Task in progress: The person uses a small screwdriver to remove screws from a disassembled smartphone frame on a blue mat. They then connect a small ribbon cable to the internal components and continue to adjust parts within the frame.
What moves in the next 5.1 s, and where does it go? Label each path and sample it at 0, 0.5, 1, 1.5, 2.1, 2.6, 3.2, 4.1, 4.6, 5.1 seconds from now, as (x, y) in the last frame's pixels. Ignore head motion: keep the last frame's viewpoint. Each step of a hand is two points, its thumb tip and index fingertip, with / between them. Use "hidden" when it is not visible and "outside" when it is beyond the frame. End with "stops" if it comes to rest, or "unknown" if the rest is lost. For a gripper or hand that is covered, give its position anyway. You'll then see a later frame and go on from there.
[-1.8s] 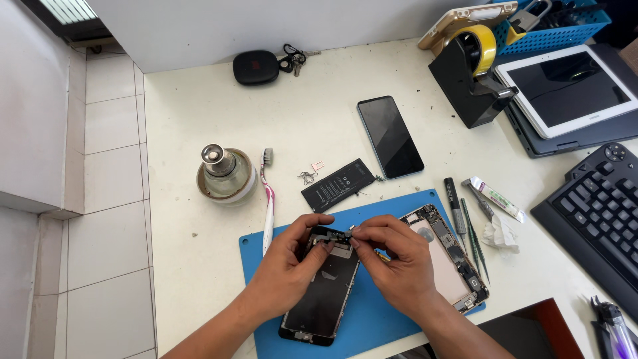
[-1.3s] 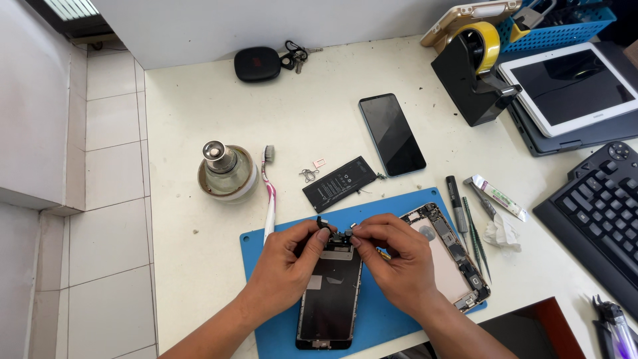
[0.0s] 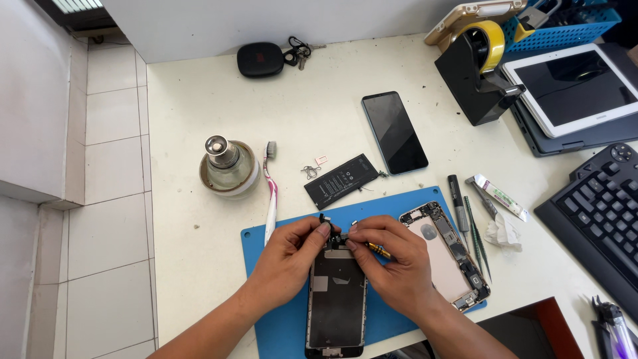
small black ribbon cable: (341, 239) (342, 236) (347, 224) (349, 218) (348, 219) (341, 235) (341, 239) stops
left hand: (327, 227)/(331, 248) (327, 225)/(340, 240) (327, 225)/(334, 246) (327, 225)/(330, 248) (328, 227)/(327, 250) (327, 226)/(331, 248) (326, 225)/(339, 241) (337, 242)/(343, 237) stops
right hand: (352, 244)/(349, 238) (353, 243)/(352, 235) (360, 235)/(359, 228) (364, 232)/(361, 223) (364, 232)/(361, 222) (353, 241)/(351, 235) (352, 242)/(347, 239) (352, 242)/(347, 234) (349, 243)/(346, 236) (349, 244)/(346, 240)

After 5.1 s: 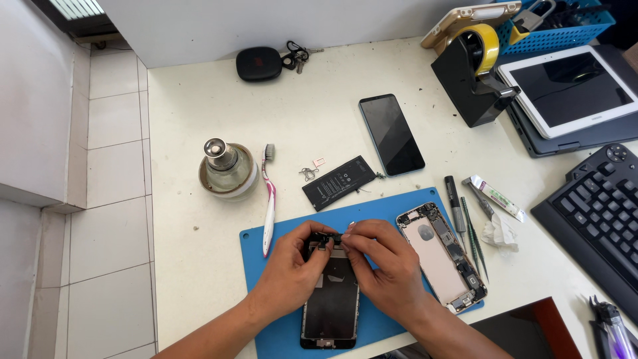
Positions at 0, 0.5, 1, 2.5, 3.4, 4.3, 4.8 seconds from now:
black phone display assembly: (331, 291) (332, 292) (332, 289) (329, 309) (329, 313) (330, 313) (320, 307)
left hand: (331, 242)/(339, 239) (332, 244)/(340, 242) (327, 246)/(336, 242) (329, 248)/(342, 249) (333, 251)/(350, 250) (340, 246)/(356, 243) (330, 242)/(346, 247)
right hand: (346, 244)/(343, 240) (347, 255)/(349, 244) (349, 264)/(344, 257) (356, 255)/(354, 217) (356, 269)/(345, 242) (368, 281)/(365, 240) (363, 289)/(359, 248)

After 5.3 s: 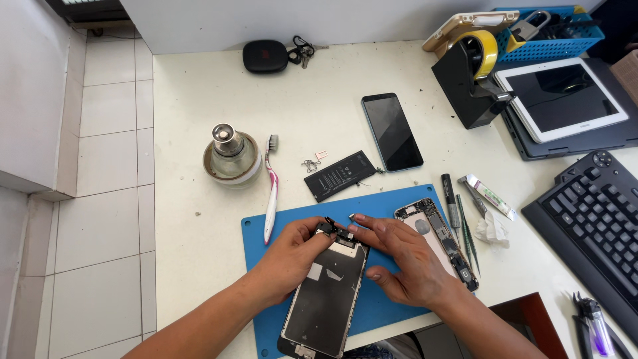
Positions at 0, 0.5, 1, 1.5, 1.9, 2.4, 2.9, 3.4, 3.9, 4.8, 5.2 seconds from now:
black phone display assembly: (324, 294) (326, 295) (325, 293) (323, 287) (318, 279) (316, 276) (326, 274) (326, 266) (332, 266) (332, 275) (329, 276)
tiny earpiece speaker module: (352, 216) (352, 216) (352, 216) (352, 216) (352, 216) (352, 216) (354, 219) (378, 205) (385, 228) (375, 230) (359, 232)
left hand: (336, 231)/(348, 238) (338, 235)/(352, 238) (342, 242)/(353, 245) (341, 238)/(343, 248) (332, 238)/(334, 237) (333, 238)/(334, 244) (339, 237)/(343, 242) (339, 229)/(343, 233) (335, 226)/(339, 228) (346, 235)/(350, 241) (346, 235)/(351, 243)
right hand: (369, 274)/(377, 225) (354, 282)/(355, 243) (351, 285)/(360, 244) (347, 284)/(358, 242) (381, 272)/(387, 223) (386, 228)/(381, 218) (360, 219)/(351, 213) (380, 209)/(379, 210) (389, 236)/(389, 230) (378, 240)/(380, 237) (361, 247)/(360, 239)

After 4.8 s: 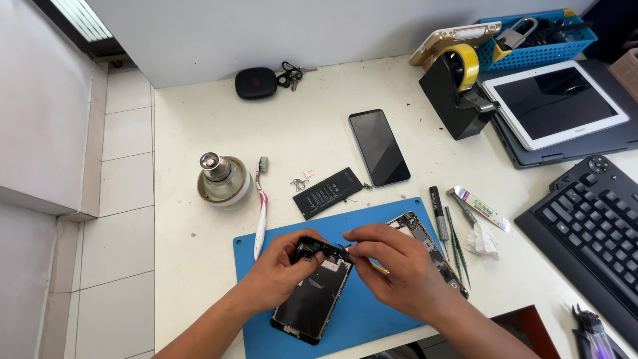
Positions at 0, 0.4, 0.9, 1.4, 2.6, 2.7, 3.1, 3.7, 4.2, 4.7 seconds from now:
tiny earpiece speaker module: (346, 247) (333, 249) (329, 249) (324, 248) (321, 247) (321, 247) (320, 247) hidden hidden hidden
right hand: (352, 256)/(353, 254) (337, 263)/(336, 256) (337, 262)/(331, 253) (332, 262)/(326, 255) (330, 268)/(326, 255) (330, 267)/(326, 257) (330, 266)/(328, 258) (326, 264)/(327, 260) (339, 278)/(336, 254) (345, 253)/(335, 248)

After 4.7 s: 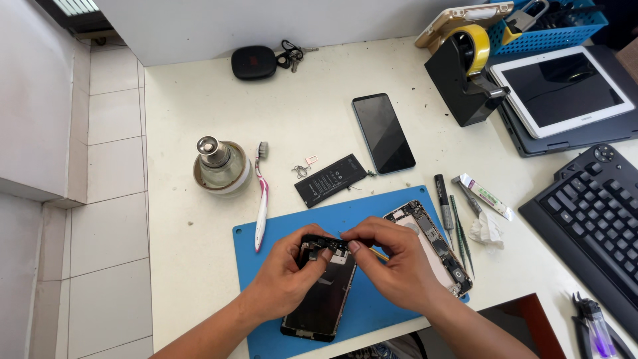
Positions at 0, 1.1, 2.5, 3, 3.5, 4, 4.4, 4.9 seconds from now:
right hand: (352, 243)/(341, 238) (337, 243)/(334, 244) (338, 242)/(334, 235) (336, 244)/(333, 236) (334, 240)/(334, 237) (339, 244)/(338, 239) (338, 239)/(333, 235) (333, 239)/(332, 243)

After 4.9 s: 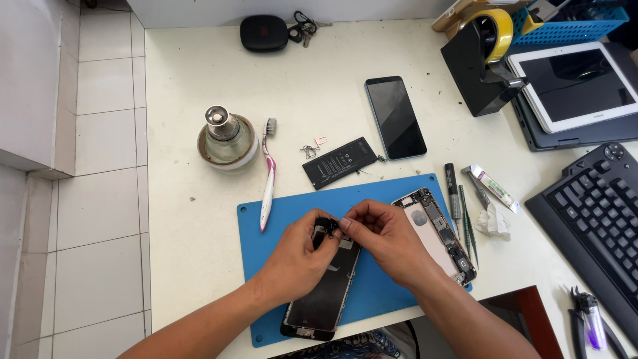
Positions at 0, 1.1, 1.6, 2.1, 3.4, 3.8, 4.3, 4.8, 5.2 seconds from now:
black phone display assembly: (321, 279) (325, 275) (331, 272) (335, 271) (331, 249) (325, 252) (312, 263) stops
left hand: (341, 230)/(339, 237) (347, 232)/(346, 237) (351, 231)/(346, 229) (355, 229)/(352, 227) (365, 260)/(371, 223) (360, 271)/(371, 234) (350, 278)/(360, 249) (349, 277)/(359, 244) (347, 276)/(356, 242)
right hand: (342, 222)/(341, 227) (349, 225)/(352, 228) (356, 224)/(356, 227) (365, 229)/(356, 223) (374, 222)/(371, 226) (372, 229)/(365, 236) (362, 243)/(358, 251) (362, 237)/(358, 248) (365, 241)/(354, 242)

